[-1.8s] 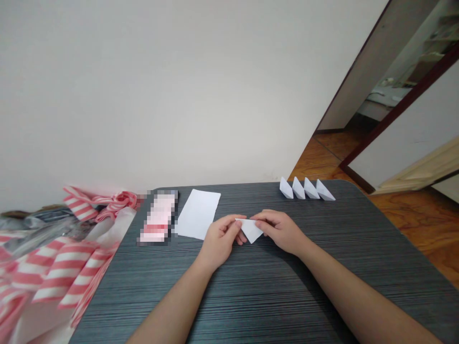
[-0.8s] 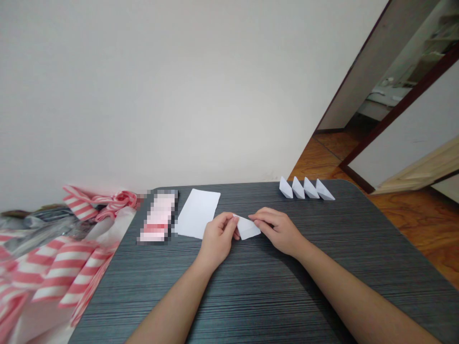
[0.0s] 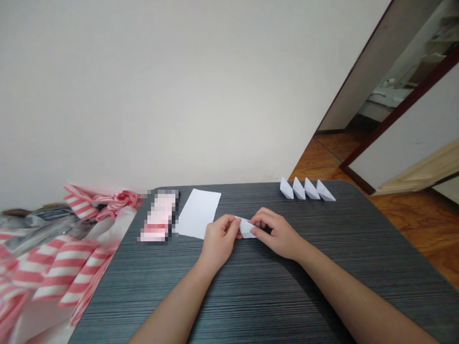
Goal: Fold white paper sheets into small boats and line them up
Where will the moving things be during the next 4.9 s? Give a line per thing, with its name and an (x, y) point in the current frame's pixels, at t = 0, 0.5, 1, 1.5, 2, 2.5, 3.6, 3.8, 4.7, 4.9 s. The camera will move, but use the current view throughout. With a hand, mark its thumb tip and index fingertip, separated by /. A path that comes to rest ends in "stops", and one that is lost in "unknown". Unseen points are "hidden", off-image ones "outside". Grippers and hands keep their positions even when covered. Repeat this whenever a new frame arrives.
left hand: (240, 221)/(242, 226) (248, 228)/(251, 220) (248, 229)/(249, 231) (249, 229)/(249, 229) (248, 229)/(247, 227) (248, 230)/(248, 231) (245, 224)/(252, 227) (253, 238)/(250, 217) (250, 232)/(251, 227) (250, 232)/(251, 229)
right hand: (254, 230)/(252, 229) (258, 228)/(258, 231) (254, 228)/(259, 236) (255, 227)/(258, 237) (255, 227)/(256, 235) (256, 228)/(253, 231) (259, 225)/(259, 230) (261, 222)/(260, 226) (259, 223)/(255, 222) (258, 223)/(254, 221)

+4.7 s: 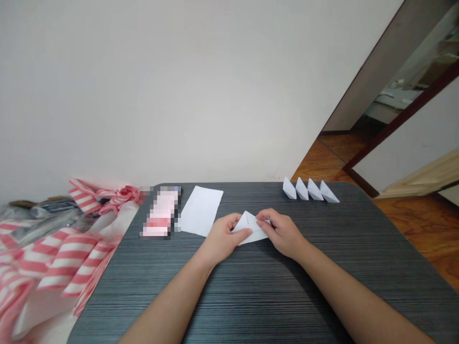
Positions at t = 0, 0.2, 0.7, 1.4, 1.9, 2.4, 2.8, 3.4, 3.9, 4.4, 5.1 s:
white folded paper: (250, 227) (250, 228) (250, 229) (251, 229) (253, 226) (253, 226) (251, 224) (251, 222) (251, 226) (251, 219) (257, 235)
left hand: (252, 230)/(252, 226) (251, 231)/(252, 228) (251, 229)/(251, 231) (250, 230)/(251, 231) (248, 224)/(249, 228) (246, 223)/(248, 228) (243, 221)/(244, 226) (244, 220)/(245, 223) (250, 225)/(247, 225) (242, 217)/(241, 217) (244, 223)/(245, 212)
right hand: (260, 222)/(257, 221) (260, 222)/(256, 220) (255, 232)/(259, 236) (255, 232)/(260, 238) (259, 228)/(262, 234) (259, 228)/(263, 234) (260, 226)/(265, 236) (261, 224)/(263, 232) (259, 227)/(262, 236) (263, 219)/(266, 232) (265, 222)/(259, 221)

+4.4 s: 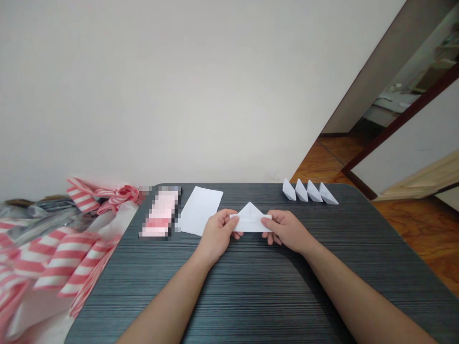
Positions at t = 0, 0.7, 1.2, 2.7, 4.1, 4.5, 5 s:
white folded paper: (250, 219) (256, 236) (256, 240) (248, 227) (247, 218) (249, 213) (251, 210)
left hand: (241, 217)/(241, 217) (244, 223)/(244, 212) (243, 220)/(250, 229) (247, 225)/(248, 226) (249, 229)/(248, 216) (246, 228)/(243, 217) (241, 219)/(241, 223)
right hand: (262, 219)/(265, 232) (264, 223)/(258, 221) (260, 224)/(251, 223) (262, 229)/(255, 217) (261, 223)/(255, 229) (264, 218)/(258, 224) (266, 218)/(262, 226)

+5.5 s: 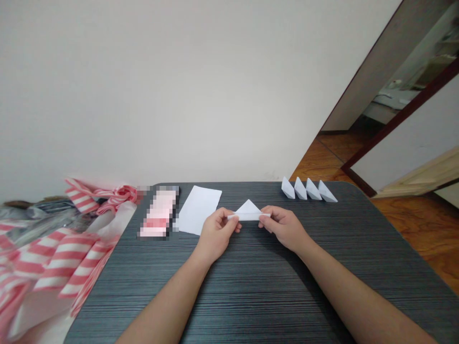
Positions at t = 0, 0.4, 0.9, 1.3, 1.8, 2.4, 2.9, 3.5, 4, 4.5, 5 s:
white folded paper: (249, 211) (248, 211) (245, 219) (244, 217) (244, 217) (244, 218) (246, 220) (248, 222) (248, 221) (250, 217) (253, 215)
left hand: (238, 217)/(237, 221) (238, 217)/(233, 214) (249, 228)/(249, 224) (243, 222)/(246, 226) (243, 221)/(245, 226) (245, 222)/(247, 228) (246, 224)/(248, 230) (249, 228)/(249, 232) (248, 227)/(248, 226) (243, 221)/(243, 222) (240, 217)/(240, 221)
right hand: (262, 217)/(262, 226) (261, 216)/(264, 220) (257, 221)/(261, 224) (259, 219)/(263, 221) (258, 218)/(255, 221) (256, 222)/(256, 231) (255, 225)/(256, 234) (254, 227)/(256, 235) (254, 226)/(257, 236) (258, 222)/(260, 232) (259, 220)/(261, 231)

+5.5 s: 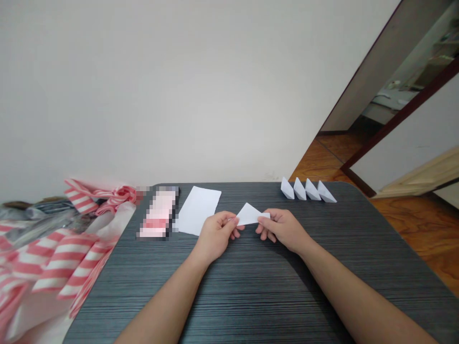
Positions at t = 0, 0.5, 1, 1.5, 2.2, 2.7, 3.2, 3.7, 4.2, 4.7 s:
white folded paper: (250, 215) (246, 220) (244, 219) (245, 220) (246, 221) (245, 225) stops
left hand: (241, 218)/(242, 223) (245, 225)/(246, 221) (243, 222)/(243, 220) (243, 222)/(244, 222) (243, 223)/(244, 223) (248, 229)/(246, 226) (248, 228)/(250, 233) (247, 224)/(247, 231) (246, 224)/(248, 233) (247, 226)/(251, 230)
right hand: (259, 218)/(260, 228) (256, 223)/(256, 231) (261, 222)/(261, 219) (261, 221)/(260, 221) (261, 221)/(261, 222) (259, 225)/(263, 229) (260, 222)/(259, 220) (260, 224)/(250, 218) (258, 226)/(252, 222) (258, 221)/(259, 230)

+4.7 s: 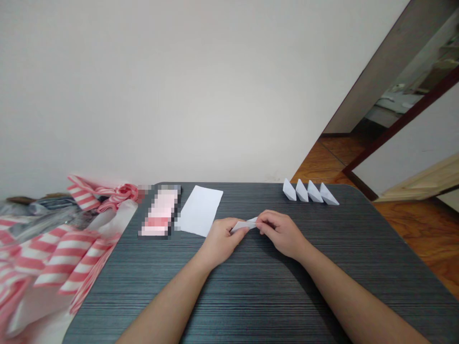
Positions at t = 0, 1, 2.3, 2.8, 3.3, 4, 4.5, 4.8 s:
white folded paper: (245, 225) (244, 227) (241, 233) stops
right hand: (259, 223)/(260, 231) (257, 227)/(254, 219) (257, 232)/(250, 235) (254, 229)/(251, 223) (254, 229)/(252, 234) (257, 221)/(256, 236) stops

